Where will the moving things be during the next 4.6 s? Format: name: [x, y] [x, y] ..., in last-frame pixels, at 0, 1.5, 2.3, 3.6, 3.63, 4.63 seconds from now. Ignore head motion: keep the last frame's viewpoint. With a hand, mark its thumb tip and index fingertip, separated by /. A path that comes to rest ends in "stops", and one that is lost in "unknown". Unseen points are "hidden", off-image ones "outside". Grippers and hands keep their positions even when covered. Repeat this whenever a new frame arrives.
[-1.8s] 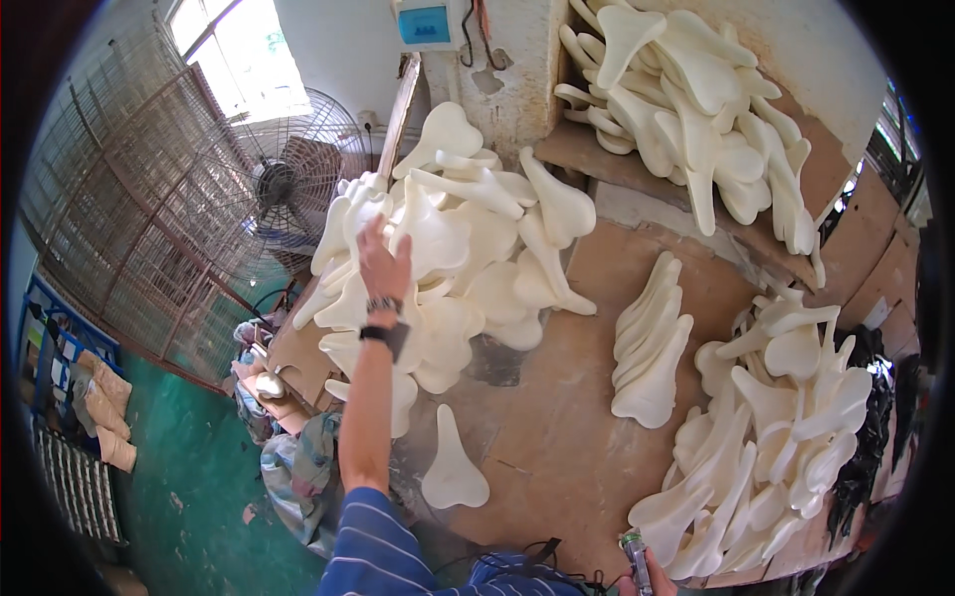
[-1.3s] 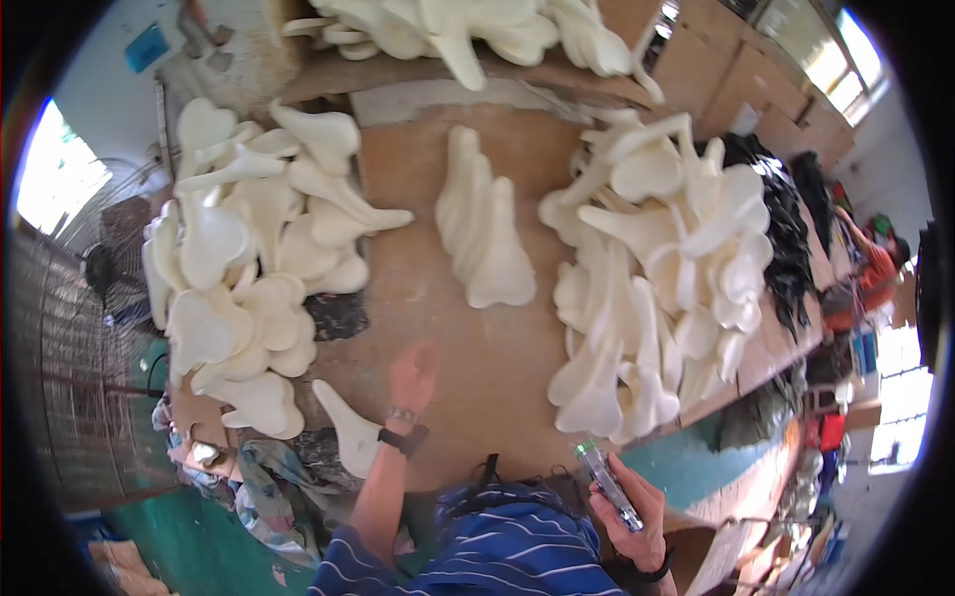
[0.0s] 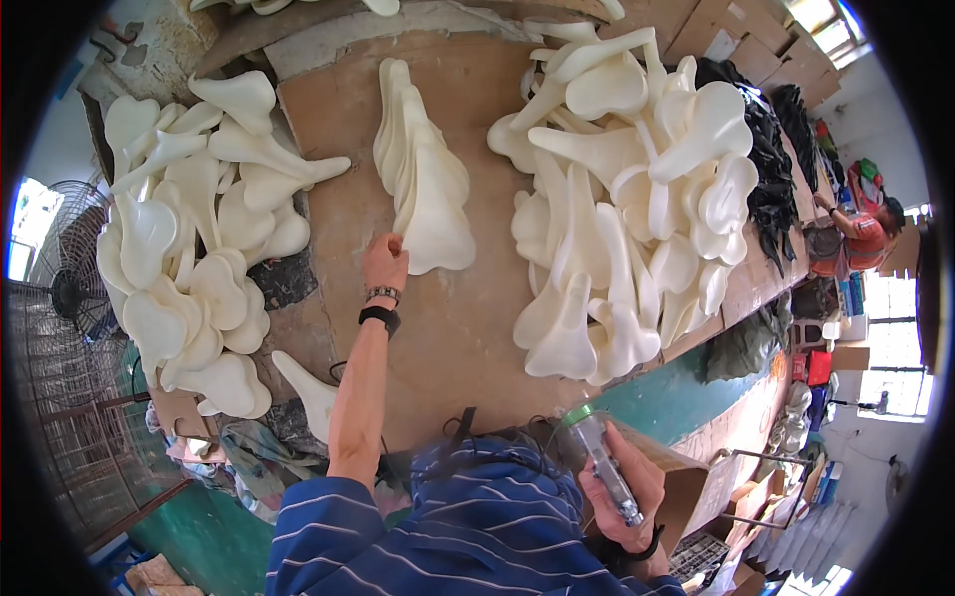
metal spray gun: [603, 463] [623, 455] [621, 460] [624, 455] [624, 456] [597, 436]
large stack of white foam saddle pads: [430, 197] [426, 219] [371, 286] [416, 222] [427, 214] [461, 196]
left hand: [403, 254]/[396, 240] [391, 265]/[384, 244] [361, 322]/[348, 311] [395, 268]/[373, 243] [402, 256]/[382, 230] [440, 234]/[423, 204]
right hand: [583, 475]/[607, 426] [597, 470]/[625, 424] [598, 467]/[628, 421] [600, 461]/[629, 414] [600, 463]/[628, 416] [578, 450]/[598, 399]

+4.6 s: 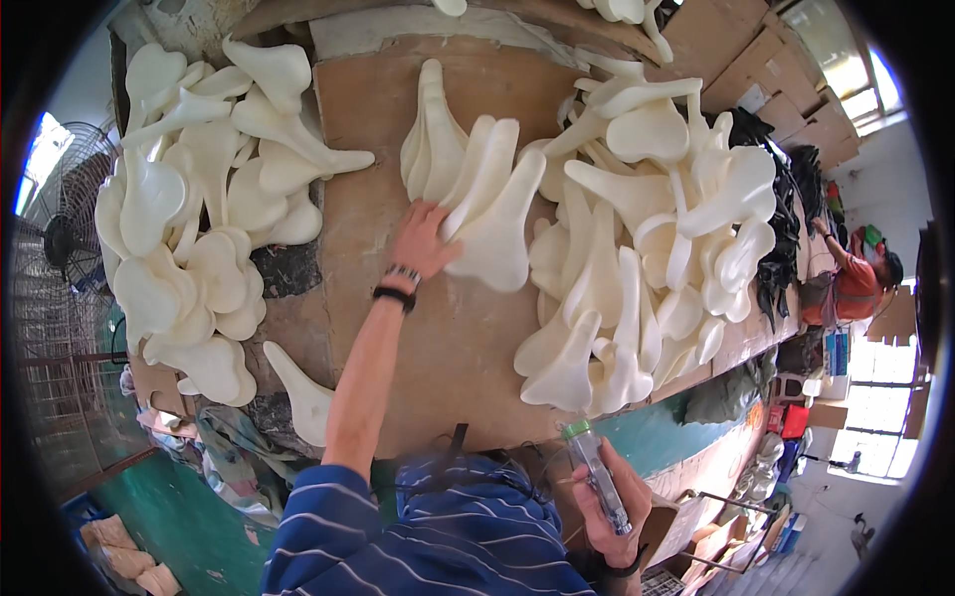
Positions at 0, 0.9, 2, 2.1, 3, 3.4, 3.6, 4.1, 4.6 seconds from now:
metal spray gun: [597, 475] [619, 491] [578, 471] [576, 470] [537, 448] [535, 447] [539, 453] [594, 459] [608, 473]
large stack of white foam saddle pads: [489, 216] [386, 299] [482, 187] [478, 187] [240, 253] [111, 123] [129, 105] [131, 124] [131, 124]
left hand: [457, 249]/[445, 215] [366, 335]/[348, 317] [451, 208]/[448, 181] [449, 206]/[447, 180] [246, 321]/[214, 303] [118, 158]/[99, 171] [146, 144]/[106, 155] [361, 325]/[356, 310] [369, 253]/[367, 246]
right hand: [577, 487]/[603, 441] [593, 494]/[626, 453] [570, 483]/[585, 444] [571, 481]/[585, 445] [535, 464]/[538, 442] [531, 464]/[533, 434] [534, 469]/[541, 436] [572, 472]/[604, 425] [588, 479]/[613, 435]

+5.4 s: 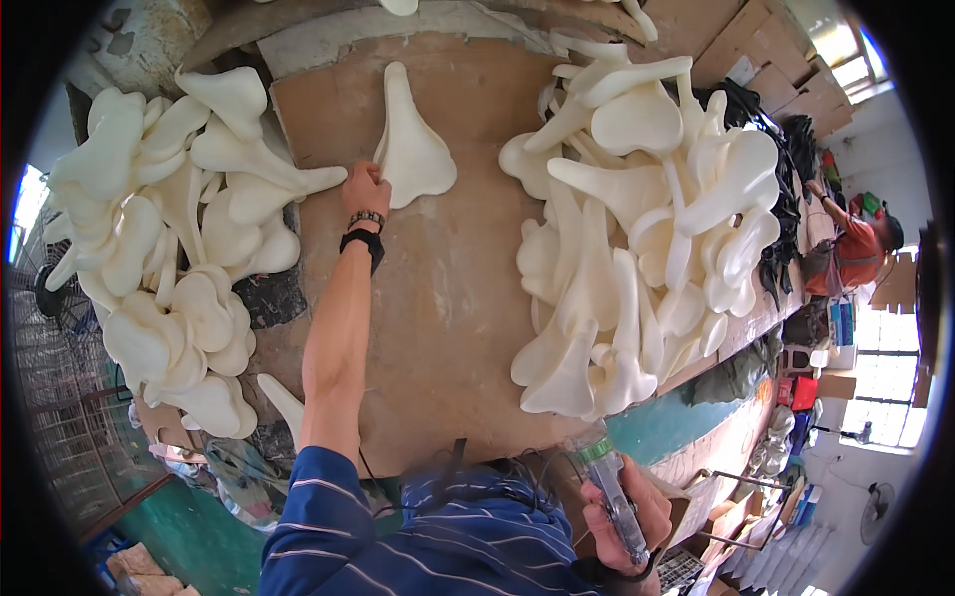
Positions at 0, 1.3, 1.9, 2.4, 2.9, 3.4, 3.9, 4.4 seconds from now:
metal spray gun: [613, 495] [605, 475] [592, 468] [538, 495] [508, 520] [488, 529] [472, 496] [443, 483]
large stack of white foam saddle pads: [97, 171] [97, 171] [97, 171] [97, 171] [97, 171] [97, 171] [101, 157] [95, 193]
pair of white foam saddle pads: [412, 150] [400, 170] [414, 237] [190, 380] [84, 362] [99, 320] [92, 339] [92, 339]
left hand: [385, 179]/[375, 168] [356, 220]/[346, 202] [392, 265]/[383, 249] [206, 419]/[191, 404] [102, 389]/[106, 380] [124, 330]/[105, 349] [109, 192]/[82, 206] [80, 239]/[75, 247]
right hand: [585, 507]/[621, 456] [591, 489]/[613, 444] [582, 483]/[585, 462] [534, 509]/[539, 494] [505, 533]/[504, 502] [484, 538]/[491, 507] [470, 513]/[475, 482] [447, 497]/[443, 467]

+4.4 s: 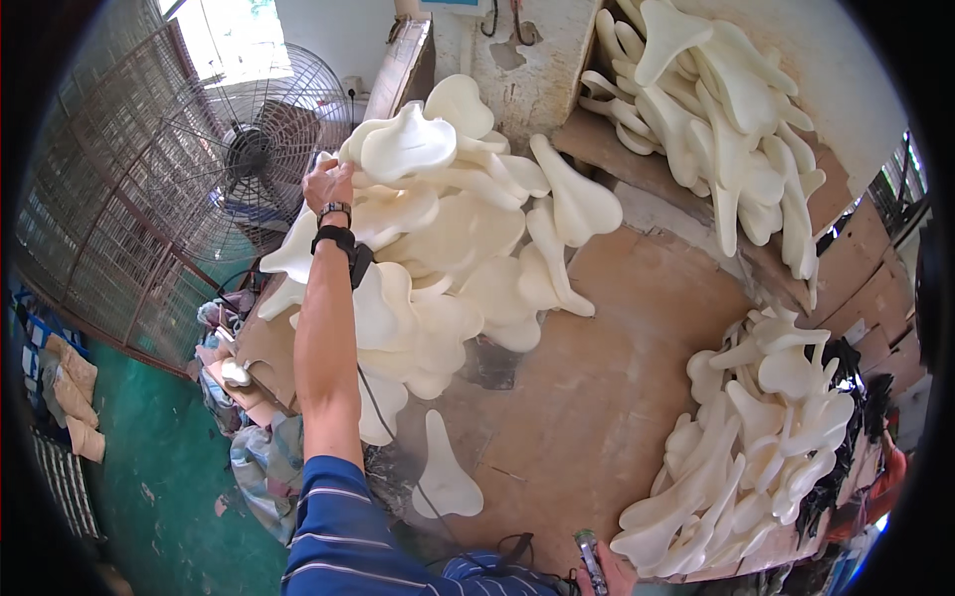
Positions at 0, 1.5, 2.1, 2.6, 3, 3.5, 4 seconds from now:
metal spray gun: [591, 562] [583, 586] outside [578, 591] [517, 584] [519, 475] [473, 486]
large stack of white foam saddle pads: [400, 148] [425, 162] stops
white foam saddle pad: [445, 480] [492, 487] [513, 548] [381, 508] [346, 471] [415, 477] [415, 506]
left hand: [350, 162]/[333, 161] [467, 517]/[469, 501] [492, 585]/[496, 556] [404, 539]/[445, 551] [361, 493]/[389, 500] [375, 502]/[375, 478] [400, 502]/[409, 479]
right hand: [585, 573]/[601, 550] outside/[588, 573] outside/[581, 581] outside/[587, 579] [509, 593]/[524, 569] [492, 487]/[513, 464] [427, 546]/[438, 513]

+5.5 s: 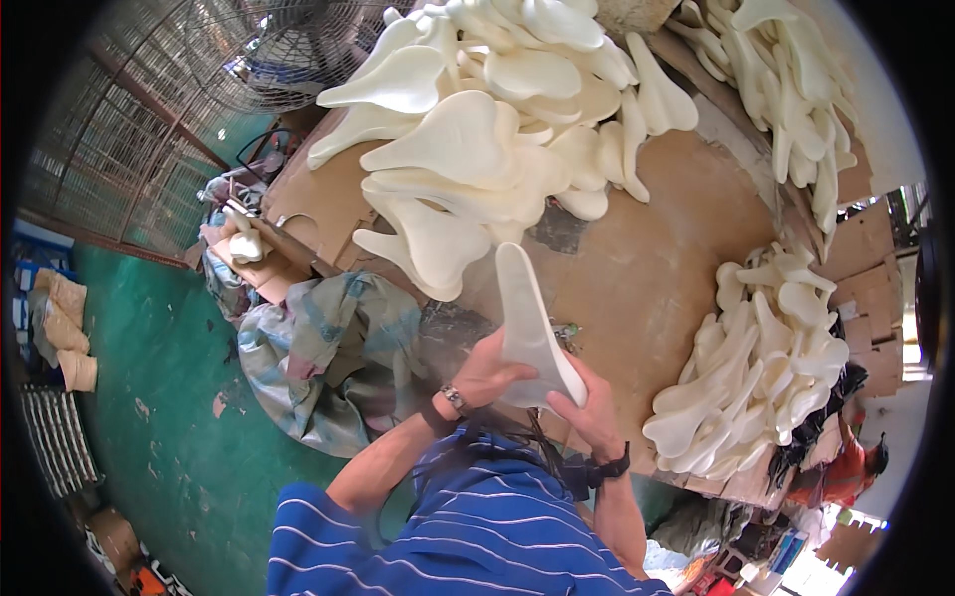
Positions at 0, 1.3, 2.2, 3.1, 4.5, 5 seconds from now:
metal spray gun: [566, 338] [566, 338] hidden [539, 373] [619, 527] [645, 530]
white foam saddle pad: [531, 343] [522, 330] [547, 352] [529, 300] [575, 333] [575, 333]
left hand: [536, 372]/[534, 335] [525, 364]/[528, 340] [533, 382]/[540, 345] [489, 311]/[498, 305] [540, 334]/[542, 319] [542, 331]/[544, 318]
right hand: [548, 397]/[557, 354] [541, 396]/[555, 342] [564, 391]/[565, 368] [530, 393]/[548, 379] [599, 543]/[631, 509] [624, 543]/[655, 512]

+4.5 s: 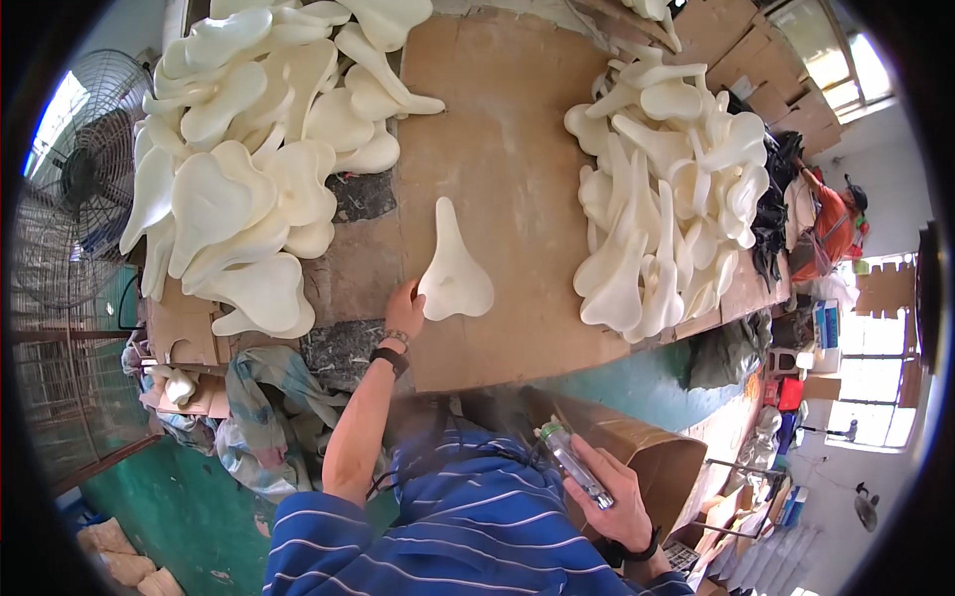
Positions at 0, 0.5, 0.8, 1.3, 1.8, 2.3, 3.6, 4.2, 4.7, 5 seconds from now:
metal spray gun: [573, 463] [602, 456] [595, 465] [584, 445] [539, 438] [535, 441] [395, 231] [380, 267] stops
white foam saddle pad: [454, 274] [453, 274] [455, 273] [460, 279] [407, 310] [271, 239] [153, 158] stops
left hand: [421, 297]/[416, 281] [420, 293]/[417, 280] [425, 293]/[421, 280] [429, 300]/[425, 288] [378, 347]/[369, 327] [249, 298]/[242, 281] [325, 414]/[314, 395] [366, 485]/[351, 474] [357, 530]/[345, 523] [347, 537]/[338, 530]
right hand: [569, 484]/[577, 436] [593, 475]/[606, 428] [588, 487]/[600, 441] [573, 461]/[589, 418] [535, 453]/[541, 410] [527, 454]/[535, 412] [399, 276]/[399, 235] [319, 302]/[328, 304] [283, 289]/[294, 299] [287, 303]/[299, 316]

